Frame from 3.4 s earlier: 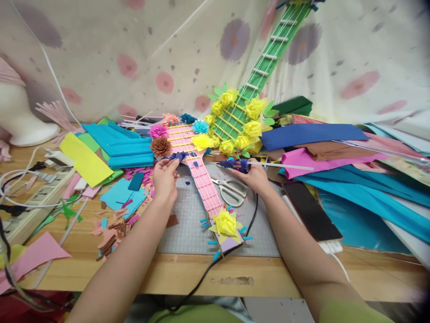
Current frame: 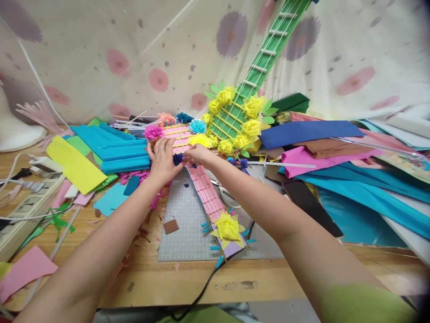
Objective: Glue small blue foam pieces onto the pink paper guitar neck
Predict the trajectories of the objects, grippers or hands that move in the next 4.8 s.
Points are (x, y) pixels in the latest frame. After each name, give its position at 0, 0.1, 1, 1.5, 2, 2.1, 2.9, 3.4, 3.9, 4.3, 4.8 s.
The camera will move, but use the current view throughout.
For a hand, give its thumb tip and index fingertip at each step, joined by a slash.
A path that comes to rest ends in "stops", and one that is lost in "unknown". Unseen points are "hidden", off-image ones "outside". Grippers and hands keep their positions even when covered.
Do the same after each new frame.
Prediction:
blue hot glue gun: (238, 162) (238, 162) (238, 162) (238, 162) (238, 162) (239, 166) (239, 165) (244, 161) (245, 160) (245, 160) (231, 171)
left hand: (182, 162)/(177, 139) (180, 162)/(176, 139) (171, 158)/(162, 142) (194, 169)/(198, 156) (196, 168)/(199, 156) (194, 167)/(196, 157) (192, 167)/(190, 163) (190, 171)/(188, 172) (191, 174)/(183, 165) (194, 173)/(187, 163) (195, 173)/(186, 169)
right hand: (178, 151)/(184, 151) (178, 152)/(183, 151) (202, 155)/(206, 149) (236, 187)/(238, 187) (240, 179)/(253, 178) (238, 177)/(247, 173) (232, 171)/(235, 169) (236, 167)/(237, 166) (236, 165)/(237, 165) (236, 165)/(236, 166) (223, 181)/(220, 176)

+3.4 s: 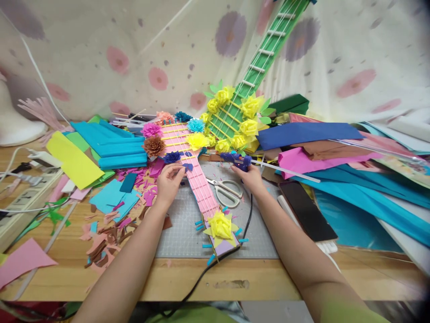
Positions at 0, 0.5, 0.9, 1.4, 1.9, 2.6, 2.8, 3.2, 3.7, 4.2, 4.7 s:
blue hot glue gun: (239, 161) (240, 159) (239, 159) (224, 170) (219, 174) (220, 172) (227, 167) (234, 165) stops
small blue foam piece: (185, 166) (183, 167) (186, 166) (188, 170) (189, 170) (190, 170) (190, 169) (188, 170) (179, 163) (177, 156) (177, 155)
left hand: (185, 170)/(184, 170) (186, 172)/(179, 163) (189, 172)/(183, 162) (190, 171)/(182, 167) (190, 172)/(178, 168) (192, 174)/(182, 169) (192, 174)/(185, 169) (186, 172)/(179, 162) (178, 163)/(161, 136) (179, 165)/(181, 132) (176, 160)/(180, 131)
right hand: (232, 167)/(233, 165) (232, 165)/(233, 165) (232, 165)/(233, 165) (217, 180)/(216, 175) (215, 183)/(211, 178) (214, 182)/(212, 177) (220, 174)/(221, 172) (228, 169)/(233, 170) (232, 187)/(243, 185) (183, 164)/(182, 152) (183, 156)/(181, 147)

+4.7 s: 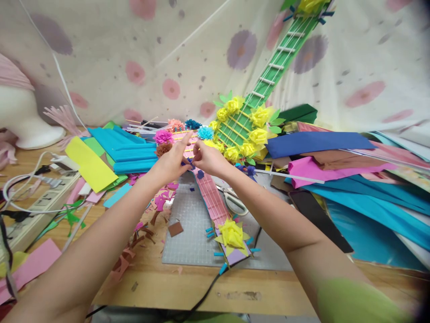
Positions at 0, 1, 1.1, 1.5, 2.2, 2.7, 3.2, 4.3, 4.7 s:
small blue foam piece: (191, 161) (186, 154) (186, 154) (185, 158) (184, 160) (187, 162) hidden hidden hidden
small blue foam piece: (200, 175) (200, 175) (200, 175) (200, 175) (200, 175) (200, 175) (201, 174) (199, 169) (198, 166)
left hand: (189, 166)/(194, 139) (189, 173)/(191, 166) (188, 173)/(191, 167) (187, 173)/(189, 168) (186, 172)/(189, 169) (182, 168)/(184, 162) (201, 177)/(203, 174) (201, 169)/(203, 168) (197, 167)/(200, 161)
right hand: (195, 163)/(194, 154) (189, 153)/(190, 150) (189, 154)/(190, 150) (189, 158)/(187, 154) (190, 161)/(186, 152) (206, 159)/(208, 156) (237, 186)/(237, 191) (240, 180)/(245, 173) (239, 177)/(243, 173)

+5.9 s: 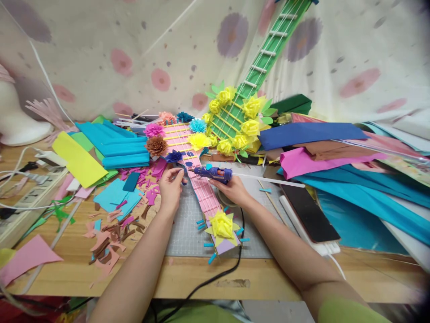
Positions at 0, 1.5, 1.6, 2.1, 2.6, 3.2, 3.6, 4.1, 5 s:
blue hot glue gun: (215, 173) (217, 172) (223, 169) (236, 165) stops
small blue foam piece: (184, 168) (189, 172) (190, 171) (166, 162) (151, 159) (180, 168) (185, 165) (188, 163) (188, 154)
left hand: (185, 170)/(182, 170) (190, 172)/(187, 171) (191, 172)/(188, 171) (165, 162)/(163, 163) (149, 158)/(146, 158) (181, 175)/(178, 150) (183, 175)/(184, 156) (184, 175)/(186, 156) (186, 159)/(187, 157)
right hand: (210, 181)/(209, 178) (212, 180)/(212, 176) (216, 176)/(216, 173) (232, 171)/(236, 172) (236, 173)/(247, 170) (197, 176)/(198, 167) (188, 178)/(183, 166) (190, 175)/(184, 168) (196, 154)/(200, 150)

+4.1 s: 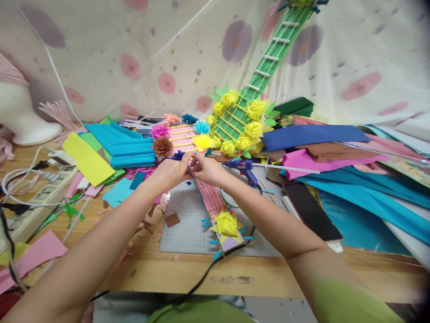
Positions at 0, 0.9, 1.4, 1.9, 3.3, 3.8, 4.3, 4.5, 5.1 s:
small blue foam piece: (193, 162) (194, 154) (189, 154) (187, 155) (184, 156) (183, 156) (183, 156) (181, 156) hidden
left hand: (190, 174)/(191, 156) (191, 159)/(193, 157) (180, 155)/(182, 157) (180, 156)/(181, 157) (179, 156)/(181, 157) (179, 156)/(181, 158) (179, 156)/(182, 157) (176, 146)/(177, 147) (194, 163)/(199, 158)
right hand: (196, 174)/(190, 167) (200, 154)/(205, 151) (194, 155)/(197, 152) (186, 153)/(189, 148) (188, 157)/(191, 152) (188, 156)/(187, 149) (186, 158)/(187, 149) (188, 155)/(191, 145) (227, 170)/(227, 174)

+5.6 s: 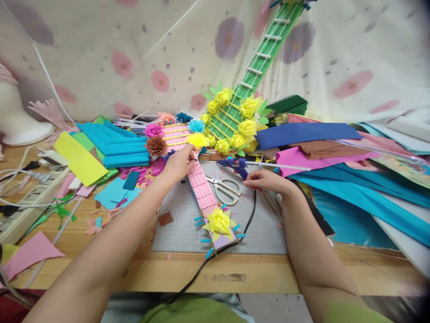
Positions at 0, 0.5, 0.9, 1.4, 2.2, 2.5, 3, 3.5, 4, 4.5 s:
blue hot glue gun: (234, 164) (235, 164) (235, 164) (242, 157) (217, 170) (217, 171) (217, 170) (218, 169) (235, 163) (234, 163)
small blue foam piece: (189, 161) (190, 159) (189, 157) (190, 162) (186, 169) (187, 169) (187, 169) (190, 170) (170, 159) (164, 161)
left hand: (192, 161)/(196, 153) (191, 163)/(193, 149) (186, 156)/(189, 142) (189, 164)/(182, 153) (191, 172)/(178, 160) (191, 171)/(178, 160) (192, 172)/(180, 160) (192, 172)/(181, 160) (178, 164)/(162, 157) (164, 163)/(151, 162)
right hand: (242, 184)/(250, 188) (239, 176)/(249, 173) (231, 171)/(236, 169) (235, 163)/(237, 165) (212, 179)/(210, 175) (212, 179)/(210, 174) (212, 179)/(211, 176) (212, 178)/(211, 174) (229, 169)/(233, 169) (229, 171)/(237, 168)

